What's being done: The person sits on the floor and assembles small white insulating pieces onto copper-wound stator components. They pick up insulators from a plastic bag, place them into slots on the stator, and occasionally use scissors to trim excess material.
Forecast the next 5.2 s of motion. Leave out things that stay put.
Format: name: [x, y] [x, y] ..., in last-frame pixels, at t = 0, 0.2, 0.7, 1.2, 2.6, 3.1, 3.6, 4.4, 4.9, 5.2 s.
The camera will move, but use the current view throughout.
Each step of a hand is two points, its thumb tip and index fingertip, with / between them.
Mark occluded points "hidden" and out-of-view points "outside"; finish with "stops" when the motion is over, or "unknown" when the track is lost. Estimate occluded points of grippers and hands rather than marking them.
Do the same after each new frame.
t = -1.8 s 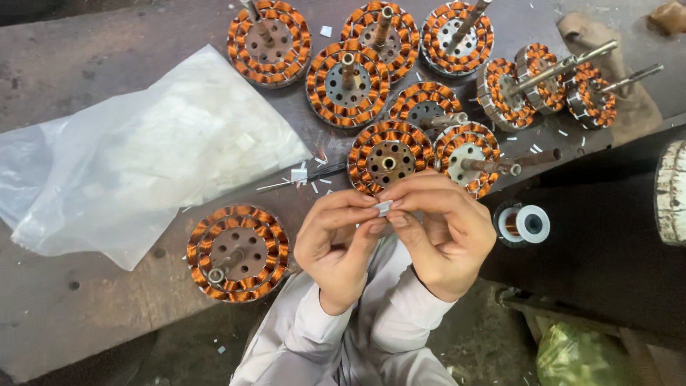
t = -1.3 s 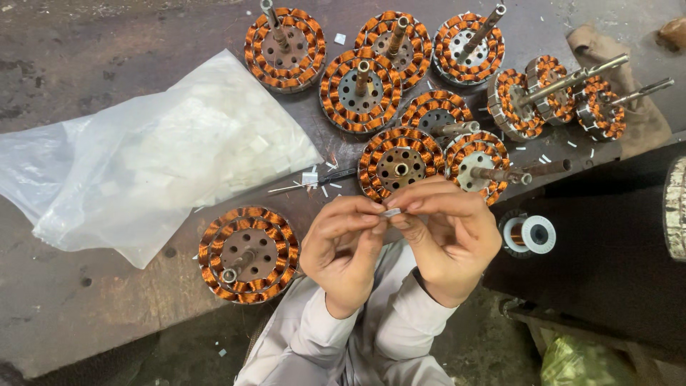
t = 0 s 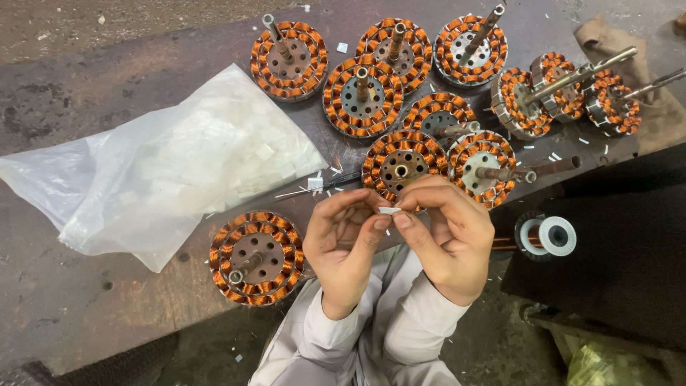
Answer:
small white insulator piece: [389, 210] [391, 212] [375, 218] [321, 304] [234, 311] [241, 308] [261, 299] [275, 291] [275, 297] [272, 296]
left hand: [381, 219]/[361, 193] [380, 221]/[362, 201] [370, 228]/[356, 255] [161, 365]/[138, 379] [252, 363]/[244, 356] [264, 367]/[258, 360] [280, 367]/[279, 357] outside [268, 330]/[248, 313] [267, 328]/[252, 306]
right hand: [398, 216]/[407, 205] [398, 217]/[405, 205] [387, 228]/[393, 215] [330, 308]/[342, 302] [233, 317]/[240, 319] [243, 308]/[248, 312] [262, 297]/[269, 304] [278, 289]/[285, 292] stops

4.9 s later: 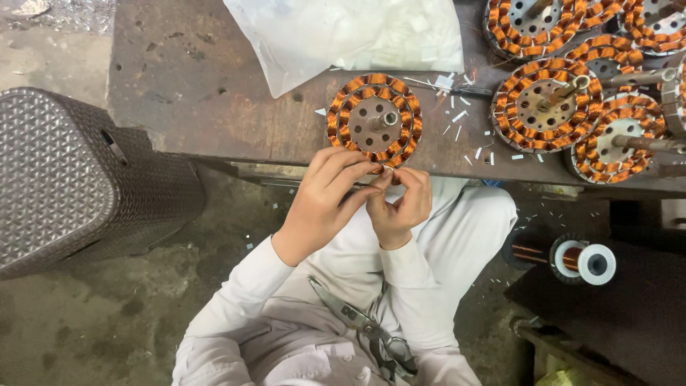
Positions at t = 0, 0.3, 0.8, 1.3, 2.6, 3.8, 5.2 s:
left hand: [371, 193]/[370, 165] [368, 192]/[370, 164] [367, 194]/[369, 161] [363, 188]/[368, 158] [357, 188]/[382, 163] [277, 55]/[293, 36] [262, 38]/[270, 5]
right hand: [387, 167]/[395, 173] [382, 168]/[391, 170] [382, 172]/[389, 168] [380, 168]/[388, 160] [384, 177]/[390, 172] [370, 179]/[373, 180] [394, 176]/[396, 175]

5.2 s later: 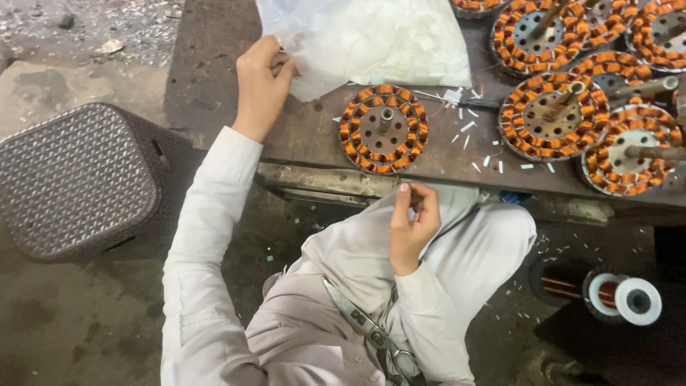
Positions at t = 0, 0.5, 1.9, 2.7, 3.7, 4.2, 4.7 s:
small white insulator piece: hidden hidden [311, 218] [323, 222] [334, 208] hidden hidden
left hand: [291, 63]/[298, 36] [305, 66]/[296, 55] [308, 217]/[315, 200] [316, 222]/[323, 206] [328, 211]/[330, 201] [322, 210]/[322, 203] [324, 206]/[324, 204]
right hand: [402, 188]/[404, 187] [392, 183]/[395, 184] [312, 225]/[312, 211] [320, 228]/[322, 223] [338, 210]/[338, 206] [344, 219]/[346, 208] [341, 215]/[346, 211]

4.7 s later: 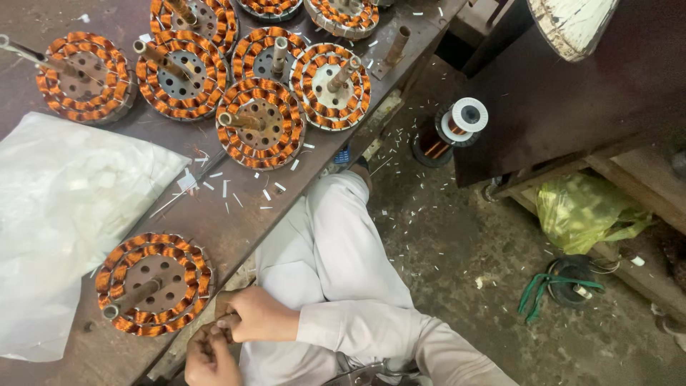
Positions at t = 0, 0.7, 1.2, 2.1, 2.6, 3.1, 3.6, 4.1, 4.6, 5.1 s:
copper-wound stator with shaft: [154, 284] [154, 284] [154, 284] [154, 284] [154, 284] [154, 284] [146, 298] [130, 302] [140, 297] [148, 290]
small white insulator piece: hidden hidden hidden [195, 305] [213, 302] [202, 301] [196, 294] [184, 297] hidden hidden
left hand: [214, 329]/[214, 326] [225, 338]/[218, 333] [212, 385]/[176, 385] [205, 321]/[181, 319] [227, 326]/[198, 325] [251, 332]/[214, 330] [260, 335]/[226, 331] [199, 326]/[164, 309] [204, 322]/[175, 302] [205, 317]/[183, 296]
right hand: [224, 326]/[224, 319] [221, 336]/[224, 343] [254, 374]/[256, 372] [215, 304]/[202, 298] [227, 309]/[213, 296] [214, 304]/[200, 298] [206, 293]/[196, 290] [205, 297]/[193, 294] [210, 292]/[193, 287] [219, 287]/[203, 286]

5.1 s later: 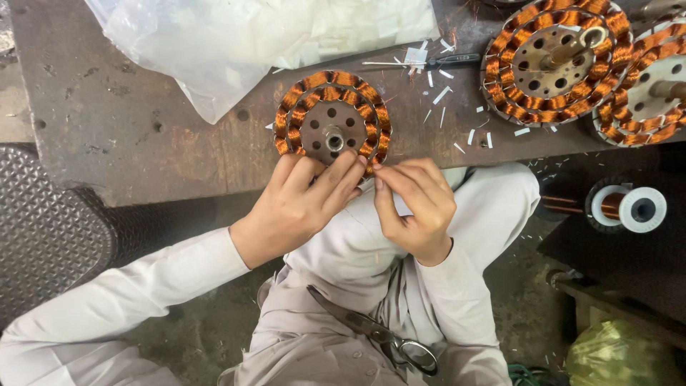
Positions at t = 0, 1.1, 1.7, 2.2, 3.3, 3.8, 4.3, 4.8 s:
small white insulator piece: hidden hidden hidden [192, 182] [302, 238] [306, 228] [306, 216] [298, 198]
left hand: [351, 191]/[357, 159] [286, 212]/[317, 175] [209, 87]/[210, 61] [196, 187]/[193, 168] [289, 244]/[289, 225] [190, 182]/[182, 155] [296, 225]/[296, 200] [279, 188]/[274, 177]
right hand: [383, 176]/[382, 167] [406, 178]/[409, 171] [393, 175]/[396, 172] [349, 263]/[345, 273] [312, 244]/[313, 226] [315, 235]/[309, 222] [320, 234]/[316, 218] [328, 240]/[329, 218]

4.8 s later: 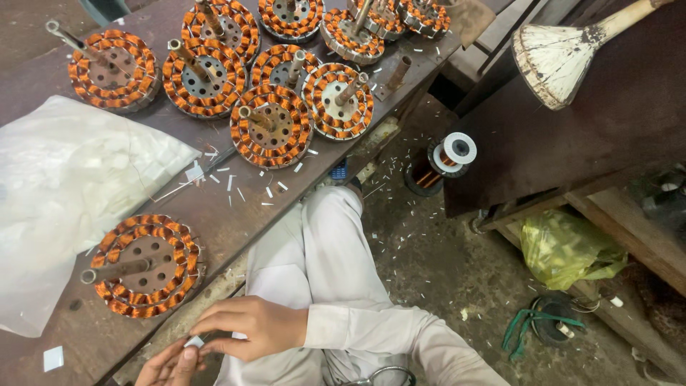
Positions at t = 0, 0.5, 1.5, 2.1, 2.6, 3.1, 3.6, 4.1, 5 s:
copper-wound stator with shaft: [148, 265] [148, 265] [148, 265] [141, 290] [149, 284] [155, 287] stops
small white insulator piece: [194, 343] [201, 347] hidden [244, 298] [245, 288] [182, 330] [179, 340] [173, 348] hidden
left hand: [188, 351]/[180, 345] [194, 355]/[188, 349] [201, 337]/[202, 338] [174, 326]/[152, 328] [134, 347]/[124, 340] [176, 360]/[152, 360] [199, 361]/[195, 353] [195, 368]/[189, 358] [175, 373]/[171, 365]
right hand: [211, 352]/[194, 333] [216, 350]/[203, 342] [218, 340]/[214, 335] [248, 301]/[252, 295] [250, 288]/[252, 283] [198, 326]/[192, 316] [192, 342]/[187, 331] [191, 347]/[172, 343] [186, 326]/[153, 339]

